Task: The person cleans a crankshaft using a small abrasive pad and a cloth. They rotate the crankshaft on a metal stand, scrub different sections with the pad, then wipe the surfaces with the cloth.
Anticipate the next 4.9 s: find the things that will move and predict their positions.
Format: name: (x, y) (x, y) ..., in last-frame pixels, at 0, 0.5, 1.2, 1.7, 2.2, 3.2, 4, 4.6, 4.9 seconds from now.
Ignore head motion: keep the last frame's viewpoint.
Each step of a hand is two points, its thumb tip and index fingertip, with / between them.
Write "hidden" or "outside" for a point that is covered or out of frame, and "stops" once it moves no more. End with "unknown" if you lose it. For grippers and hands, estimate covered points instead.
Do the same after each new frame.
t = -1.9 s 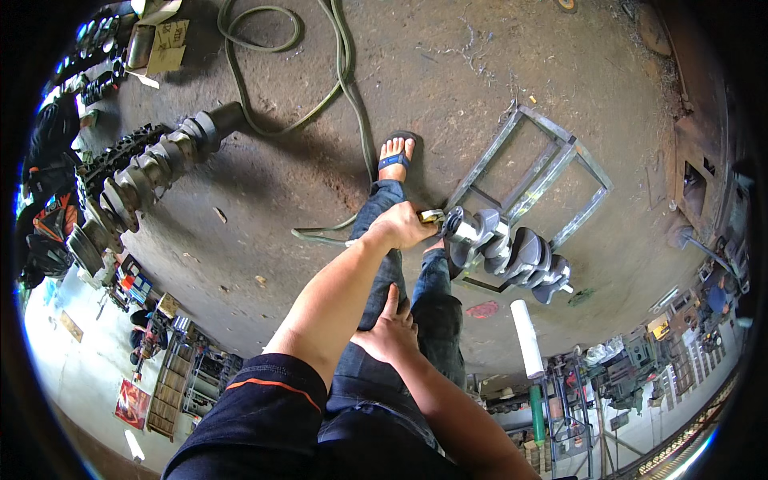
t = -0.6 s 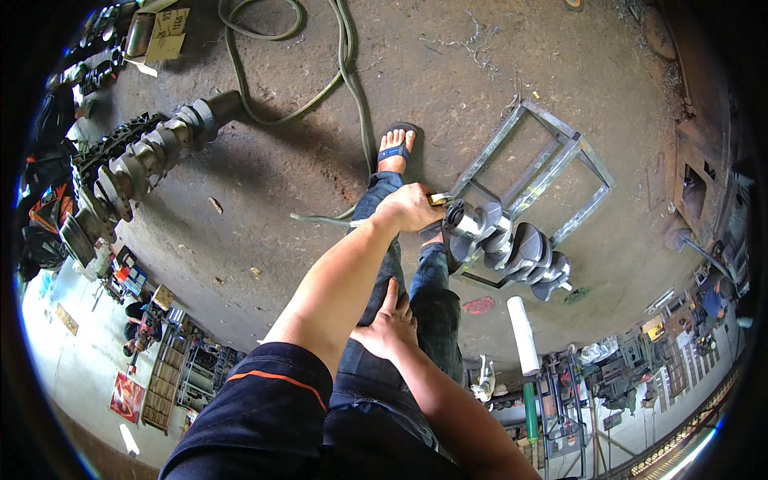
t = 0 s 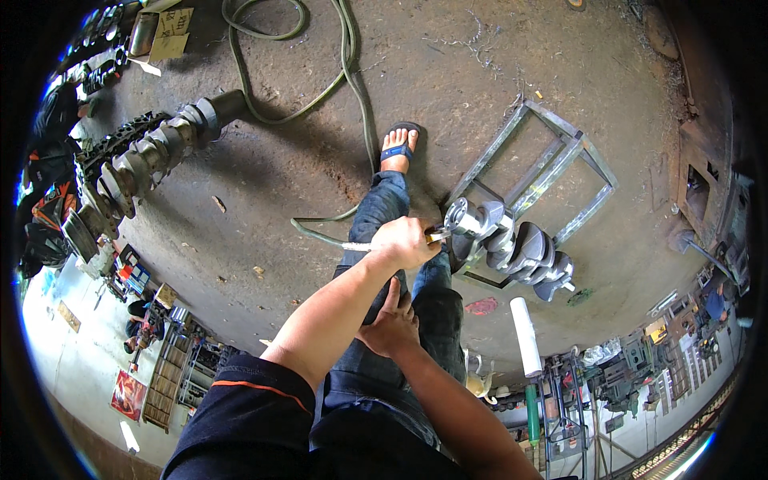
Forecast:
yellow-handled air blow gun with hose: (432, 238) (436, 237) (432, 239) (451, 220) (488, 241) (518, 292) (542, 298) (551, 304) (557, 300)
left hand: (437, 243)/(427, 235) (441, 245)/(430, 236) (431, 250)/(426, 239) (457, 227)/(448, 219) (481, 250)/(470, 236) (510, 291)/(502, 276) (535, 299)/(528, 283) (538, 302)/(537, 287) (542, 297)/(542, 285)
right hand: (344, 326)/(399, 279) (345, 324)/(399, 279) (343, 323)/(397, 277) (345, 321)/(397, 278) (372, 317)/(410, 277) (509, 293)/(511, 287) (546, 274)/(538, 271) (546, 274)/(541, 276) (546, 277)/(540, 277)

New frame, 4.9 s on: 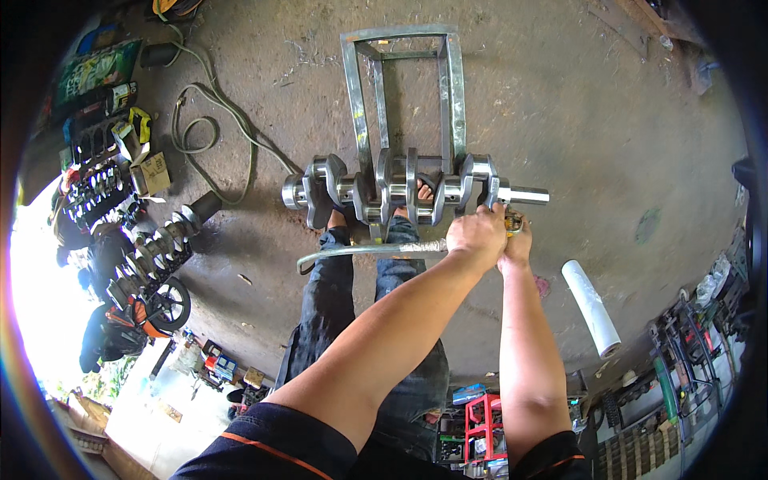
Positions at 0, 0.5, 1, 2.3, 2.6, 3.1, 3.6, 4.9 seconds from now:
polished steel crankshaft: (410, 191) (411, 191) (407, 194) (405, 190) (400, 188) (407, 190) (396, 192) (410, 250)
yellow-handled air blow gun with hose: (510, 224) (428, 239) (412, 238) (322, 227) (304, 223) (304, 199) (298, 149) (298, 149)
left hand: (495, 233)/(488, 217) (427, 251)/(418, 233) (408, 251)/(396, 233) (314, 230)/(306, 231) (288, 224)/(284, 228) (283, 201)/(282, 192) (304, 173)/(317, 173) (319, 228)/(326, 241)
right hand: (507, 207)/(503, 211) (503, 206)/(501, 215) (507, 205)/(503, 215) (503, 201)/(504, 217) (484, 206)/(505, 214) (500, 207)/(525, 216) (552, 191)/(531, 190) (543, 236)/(540, 242)

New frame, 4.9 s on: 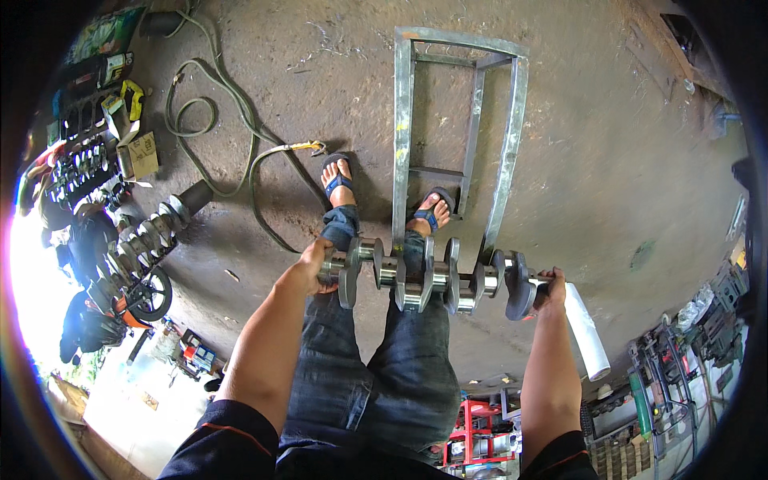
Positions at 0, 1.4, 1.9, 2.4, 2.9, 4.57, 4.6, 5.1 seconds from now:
polished steel crankshaft: (432, 277) (443, 231) (438, 225) (465, 242) (456, 226) (467, 152) stops
yellow-handled air blow gun with hose: (307, 146) (307, 146) (307, 146) (307, 146) (314, 150) (304, 262) (301, 261) (287, 276)
left hand: (330, 242)/(337, 256) (318, 190)/(333, 202) (329, 190)/(339, 195) (308, 170)/(293, 161) (322, 154)/(311, 145) (315, 270)/(306, 256) (312, 267)/(304, 249) (297, 278)/(287, 255)
right hand: (554, 267)/(552, 272) (577, 225)/(565, 230) (572, 220)/(571, 229) (591, 226)/(587, 236) (606, 232)/(594, 222) (613, 197)/(604, 205) stops

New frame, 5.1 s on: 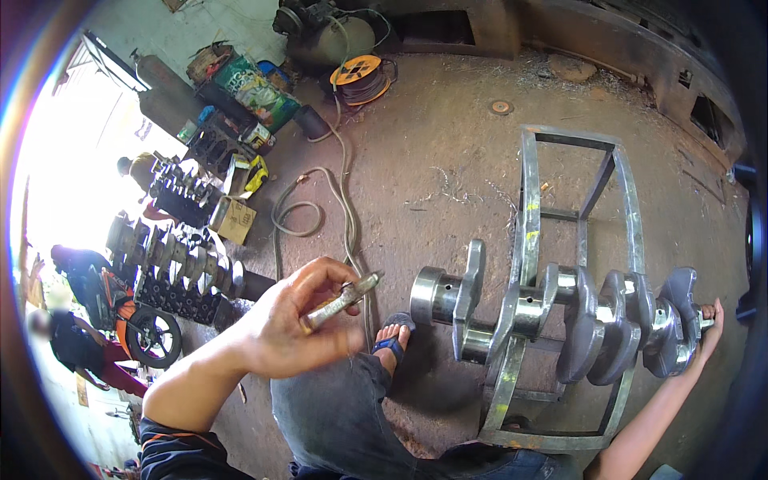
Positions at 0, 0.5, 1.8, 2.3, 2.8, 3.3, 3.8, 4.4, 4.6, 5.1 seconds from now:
polished steel crankshaft: (576, 318) (582, 319) (559, 315) (564, 314) (562, 314) (565, 308) (561, 305) stops
yellow-handled air blow gun with hose: (340, 304) (380, 359) (443, 331) (491, 334) (544, 287) (597, 283) (600, 347) (616, 387) (587, 432) (638, 282)
left hand: (350, 332)/(355, 291) (385, 370)/(376, 345) (426, 351)/(408, 327) (477, 350)/(458, 319) (538, 318)/(508, 291) (596, 325)/(557, 305) (578, 372)/(557, 332) (587, 402)/(591, 358) (558, 420)/(570, 382) (644, 313)/(609, 289)

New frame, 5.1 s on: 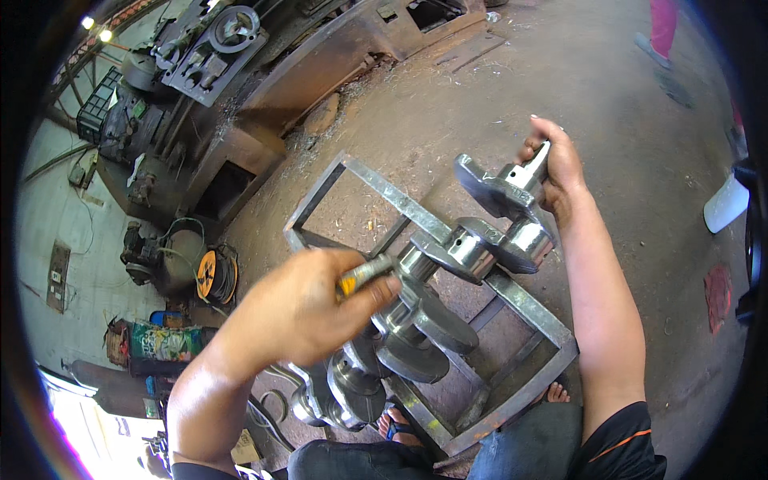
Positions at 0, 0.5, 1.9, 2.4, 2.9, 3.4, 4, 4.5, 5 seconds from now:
polished steel crankshaft: (414, 306) (422, 290) (434, 266) (435, 269) (423, 266) (424, 272) (426, 281) (429, 291) (425, 291)
yellow-handled air blow gun with hose: (362, 276) (400, 258) (494, 133) (528, 132) (447, 112) (511, 141) (425, 166) (454, 209) (397, 209)
left hand: (396, 284)/(358, 302) (442, 265)/(392, 280) (525, 154)/(457, 186) (556, 156)/(487, 176) (487, 136)/(412, 161) (558, 167)/(472, 192) (479, 161)/(426, 225) (498, 212)/(445, 246) (444, 221)/(384, 259)
right hand: (532, 116)/(538, 132) (527, 117)/(529, 134) (531, 123)/(512, 143) (564, 123)/(510, 134) (511, 140)/(496, 150) (518, 159)/(490, 157) (522, 185)/(494, 167) (530, 185)/(498, 168) (538, 185)/(498, 169)

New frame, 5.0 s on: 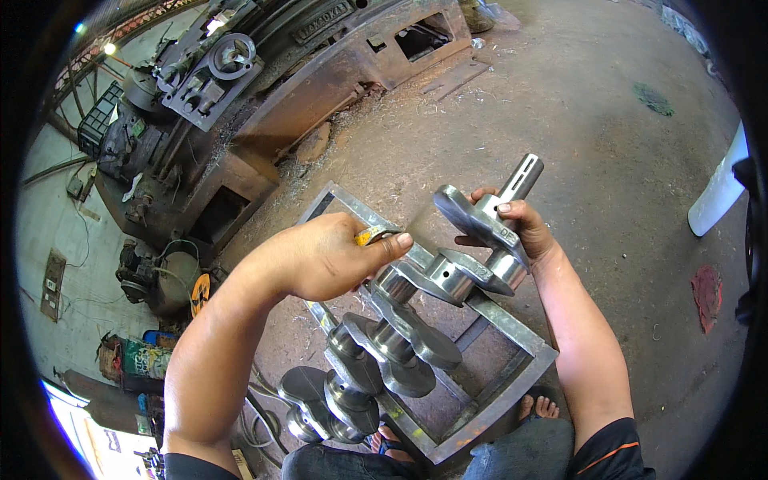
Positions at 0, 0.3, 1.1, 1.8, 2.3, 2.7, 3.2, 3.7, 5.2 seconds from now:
polished steel crankshaft: (404, 308) (403, 308) (409, 335) (402, 313) (403, 317) (404, 313) (401, 315) (405, 316) (431, 329)
yellow-handled air blow gun with hose: (374, 234) (370, 214) (482, 253) (357, 256) (370, 285) (358, 326) (308, 331) (366, 377) (344, 315)
left hand: (414, 244)/(365, 279) (411, 239)/(350, 267) (519, 270)/(428, 301) (396, 260)/(324, 299) (409, 294)/(331, 332) (411, 322)/(352, 347) (346, 338)/(304, 361) (402, 392)/(354, 390) (360, 325)/(344, 333)
right hand: (506, 208)/(471, 195) (504, 207)/(471, 195) (500, 206)/(467, 192) (501, 204)/(468, 193) (502, 203)/(469, 193) (502, 204)/(470, 192) (508, 201)/(471, 192) (503, 202)/(471, 194) (525, 197)/(489, 190)

